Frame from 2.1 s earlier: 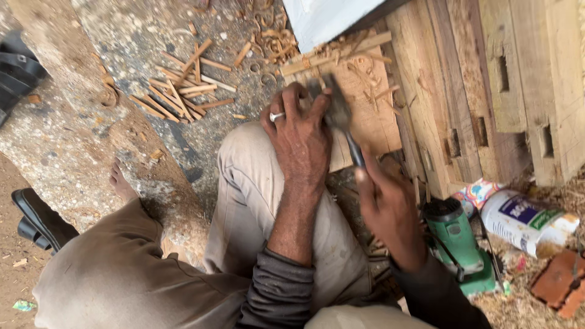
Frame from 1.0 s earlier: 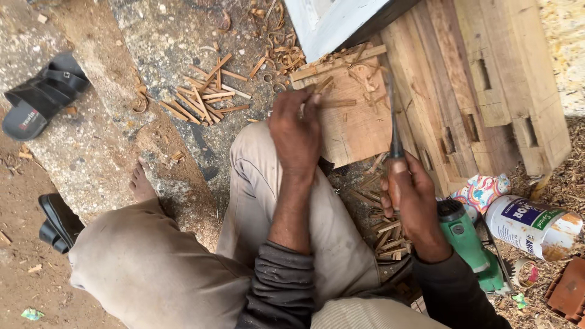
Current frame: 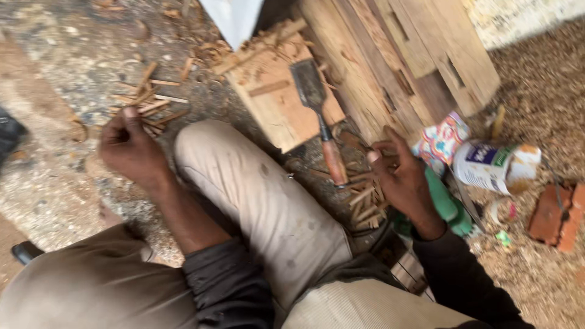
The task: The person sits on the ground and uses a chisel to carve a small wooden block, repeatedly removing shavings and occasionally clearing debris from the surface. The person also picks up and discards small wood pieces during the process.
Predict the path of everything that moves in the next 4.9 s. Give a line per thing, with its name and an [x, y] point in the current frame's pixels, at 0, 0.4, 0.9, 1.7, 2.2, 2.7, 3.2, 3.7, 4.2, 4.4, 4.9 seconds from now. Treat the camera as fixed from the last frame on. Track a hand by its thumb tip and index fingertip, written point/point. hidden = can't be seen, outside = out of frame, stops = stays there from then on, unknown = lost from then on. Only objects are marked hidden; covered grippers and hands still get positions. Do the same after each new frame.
wide chisel with wooden handle: [321, 119] [321, 119] [321, 119] [321, 119] [321, 119] [321, 119] [311, 110] [270, 106] [312, 99] [310, 100] [309, 83]
thin pale wooden peg: [146, 108] [125, 104] hidden hidden hidden hidden hidden hidden hidden hidden hidden
small brown wooden stick: hidden hidden [373, 163] [239, 78] [236, 77] [216, 70] [207, 65] [198, 71] [203, 69] stops
left hand: [131, 106]/[133, 109] [133, 111]/[117, 110] [318, 137]/[323, 127] [252, 90]/[248, 85] [240, 84]/[239, 87] [219, 80]/[213, 82] [213, 80]/[205, 78] [202, 80]/[192, 78] stops
right hand: [374, 157]/[386, 130] [367, 174]/[364, 164] [381, 164]/[369, 163] [345, 136]/[345, 113] [283, 91]/[282, 69] [280, 21]/[289, 23] [319, 146]/[334, 145] [290, 134]/[306, 143] [328, 132]/[341, 145] [324, 127]/[338, 140] [316, 114]/[325, 120]

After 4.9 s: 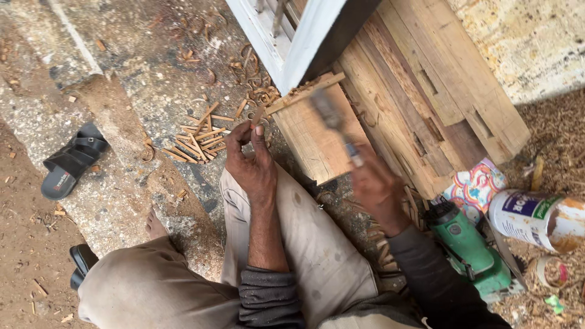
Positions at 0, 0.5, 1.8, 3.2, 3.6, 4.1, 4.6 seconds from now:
wide chisel with wooden handle: [346, 141] [335, 176] [335, 178] [341, 183] [340, 186] stops
small brown wooden stick: [258, 116] [278, 113] [297, 116] [296, 121] stops
left hand: [259, 127]/[252, 124] [286, 132]/[280, 133] [311, 142]/[304, 130] [305, 146]/[306, 134] [299, 145]/[304, 137] [301, 147]/[307, 136] [305, 145]/[308, 135]
right hand: [350, 164]/[357, 170] [351, 202]/[358, 209] [348, 230]/[356, 203] [373, 224]/[378, 201] [372, 226]/[379, 199] [370, 217]/[372, 195] [366, 216]/[368, 195]

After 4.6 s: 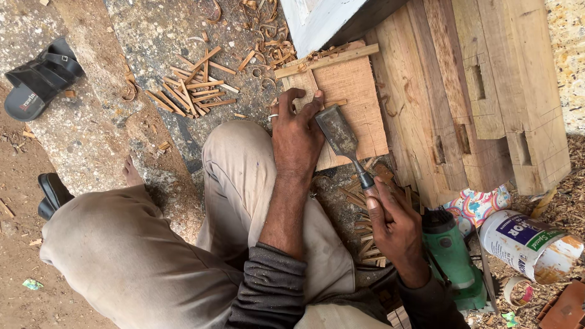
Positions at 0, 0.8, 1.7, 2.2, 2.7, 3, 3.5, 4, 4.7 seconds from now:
wide chisel with wooden handle: [356, 164] [354, 161] [339, 130] [384, 153] [381, 169] [378, 169] [361, 164] [359, 160] [338, 128]
left hand: [317, 111]/[322, 100] [311, 111]/[322, 105] [315, 116]/[319, 104] [322, 115]/[313, 105] [321, 114]/[312, 116] [323, 113]/[316, 107] [313, 121]/[317, 93] [315, 117]/[320, 94] [314, 113]/[321, 98]
right hand: [371, 199]/[376, 177] [373, 201]/[380, 178] [349, 165]/[357, 146] [402, 189]/[393, 172] [403, 210]/[398, 190] [396, 207]/[394, 187] [378, 199]/[383, 176] [374, 198]/[379, 172] [349, 169]/[356, 145]

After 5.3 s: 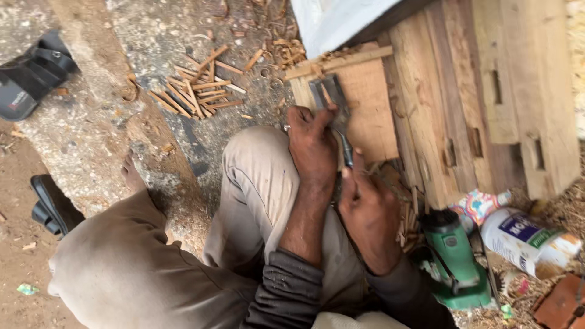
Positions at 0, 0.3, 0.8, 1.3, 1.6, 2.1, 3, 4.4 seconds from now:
wide chisel with wooden handle: [344, 138] [339, 143] [375, 152] [388, 178] [376, 177] [363, 178] [364, 175] [356, 169]
small brown wooden stick: [324, 95] [319, 96] [322, 101] [318, 105] [320, 104] [318, 95] [321, 90] [320, 90]
left hand: [327, 130]/[336, 114] [312, 126]/[323, 107] [325, 129]/[327, 121] [327, 124]/[319, 130] [327, 124]/[319, 118] [319, 129]/[322, 101] [318, 125]/[325, 102] [319, 119]/[325, 110]
right hand: [349, 175]/[358, 151] [348, 175]/[356, 153] [394, 182]/[373, 178] [403, 213]/[397, 191] [393, 213]/[388, 190] [379, 213]/[383, 190] [374, 210]/[381, 186] [361, 211]/[373, 182]

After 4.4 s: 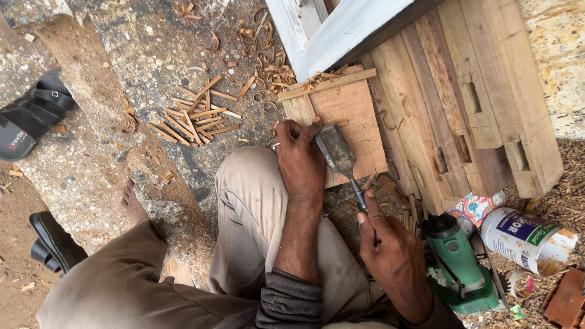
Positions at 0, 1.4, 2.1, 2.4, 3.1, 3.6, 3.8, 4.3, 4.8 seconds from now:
wide chisel with wooden handle: [353, 181] [349, 175] [331, 152] [349, 155] [356, 191] [353, 185] [348, 183] [332, 145] [342, 168]
left hand: [313, 136]/[318, 126] [308, 146]/[294, 109] [311, 148]/[293, 121] [317, 141]/[307, 128] [306, 145]/[310, 118] [309, 141]/[314, 120] [312, 141]/[319, 130] [307, 139]/[315, 119] [309, 138]/[317, 127]
right hand: [361, 221]/[370, 192] [358, 209]/[364, 181] [340, 183]/[349, 156] [373, 180]/[357, 178] [370, 229]/[375, 199] [367, 223]/[372, 196] [357, 222]/[365, 194] [343, 187]/[352, 155] [347, 204]/[358, 176]

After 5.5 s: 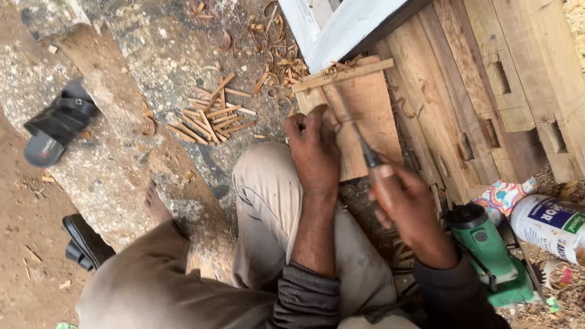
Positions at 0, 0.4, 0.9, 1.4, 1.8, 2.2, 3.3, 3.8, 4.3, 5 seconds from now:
wide chisel with wooden handle: [362, 142] [400, 160] [377, 176] [363, 160] [358, 143] [348, 140] [420, 162] [384, 172] [372, 173] [351, 145]
left hand: [333, 124]/[324, 108] [338, 125]/[329, 129] [326, 134]/[329, 107] [325, 133]/[334, 106] [325, 131]/[335, 105] [327, 129]/[336, 105] [336, 123]/[328, 121] [332, 130]/[328, 110] [320, 132]/[328, 107] [324, 126]/[332, 111]
right hand: [383, 170]/[371, 159] [418, 195]/[410, 173] [393, 212]/[399, 188] [370, 193]/[380, 165] [365, 182]/[373, 151] [354, 179]/[364, 149] [419, 213]/[405, 178] [394, 217]/[407, 186] [389, 215]/[392, 186] [359, 188]/[367, 158]

